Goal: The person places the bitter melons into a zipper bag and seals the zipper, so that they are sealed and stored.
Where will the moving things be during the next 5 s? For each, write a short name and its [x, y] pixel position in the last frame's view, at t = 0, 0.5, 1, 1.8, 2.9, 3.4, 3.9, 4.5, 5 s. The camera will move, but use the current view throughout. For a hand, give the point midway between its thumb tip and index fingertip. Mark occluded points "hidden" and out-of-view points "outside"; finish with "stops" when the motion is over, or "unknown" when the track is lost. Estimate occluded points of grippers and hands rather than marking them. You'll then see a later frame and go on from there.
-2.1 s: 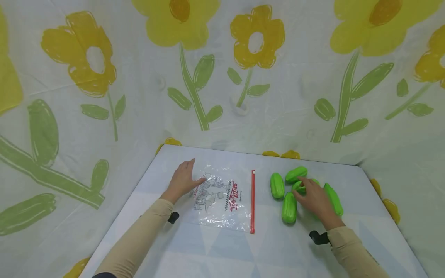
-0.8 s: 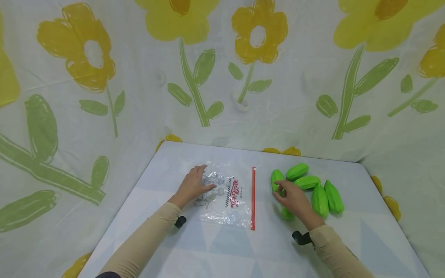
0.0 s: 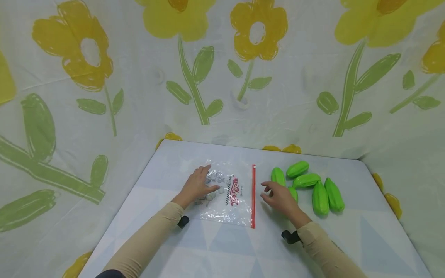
left hand: [213, 177] [218, 180] [224, 183] [229, 187] [243, 188] [249, 189] stops
right hand: [260, 192] [255, 193] [253, 192] [251, 190] [252, 184] [251, 184] [251, 185] [250, 187] [249, 189]

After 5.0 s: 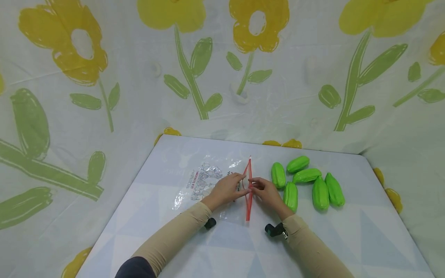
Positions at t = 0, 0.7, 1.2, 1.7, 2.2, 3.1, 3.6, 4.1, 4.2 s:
clear zipper bag with red seal: [217, 187] [218, 187] [220, 185] [223, 180] [221, 182] [219, 181] stops
left hand: [247, 184] [245, 187] [243, 178] [237, 170] [241, 173] [242, 176] [238, 171] [240, 174] [241, 174]

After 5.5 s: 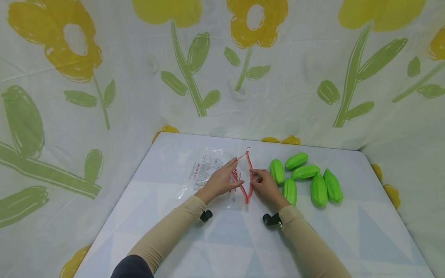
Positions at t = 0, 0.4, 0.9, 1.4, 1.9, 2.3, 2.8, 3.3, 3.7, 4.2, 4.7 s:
green bitter melon: [289, 193] [289, 193] [289, 193] [289, 193] [289, 193] [289, 193] [289, 193] [289, 193] [289, 194] [287, 197] [283, 204]
right hand: [249, 177] [251, 177] [256, 174] [266, 173] [278, 173] [283, 175] [289, 178] [290, 187] [289, 190] [287, 193] [281, 201]

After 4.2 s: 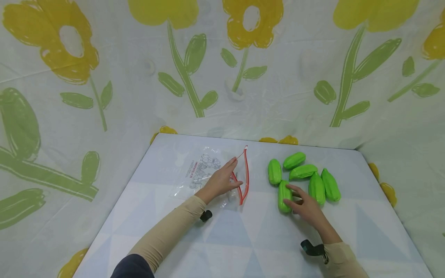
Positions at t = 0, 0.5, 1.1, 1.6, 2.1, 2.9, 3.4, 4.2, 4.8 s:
green bitter melon: [284, 197] [280, 203] [268, 200] [263, 191] [264, 186] [259, 182] [256, 180] stops
right hand: [285, 193] [279, 201] [267, 197] [262, 187] [263, 182] [259, 179] [256, 179] [251, 176] [250, 173]

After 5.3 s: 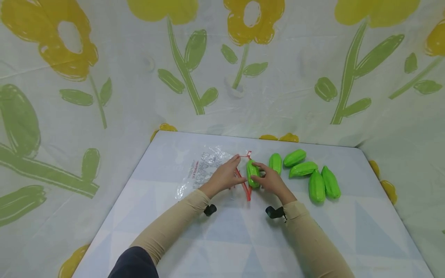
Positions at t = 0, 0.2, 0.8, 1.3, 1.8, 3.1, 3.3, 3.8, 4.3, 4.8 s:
green bitter melon: [253, 175] [254, 174] [255, 173] [252, 175] [253, 176] [248, 174] [247, 174] stops

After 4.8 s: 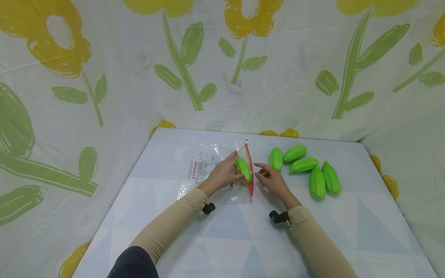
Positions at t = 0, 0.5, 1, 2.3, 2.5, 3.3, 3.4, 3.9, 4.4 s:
green bitter melon: [276, 160] [276, 160] [276, 160] [275, 160] [274, 162] [272, 173] stops
right hand: [254, 169] [262, 168] [271, 166] [274, 161] [273, 163] [271, 174] stops

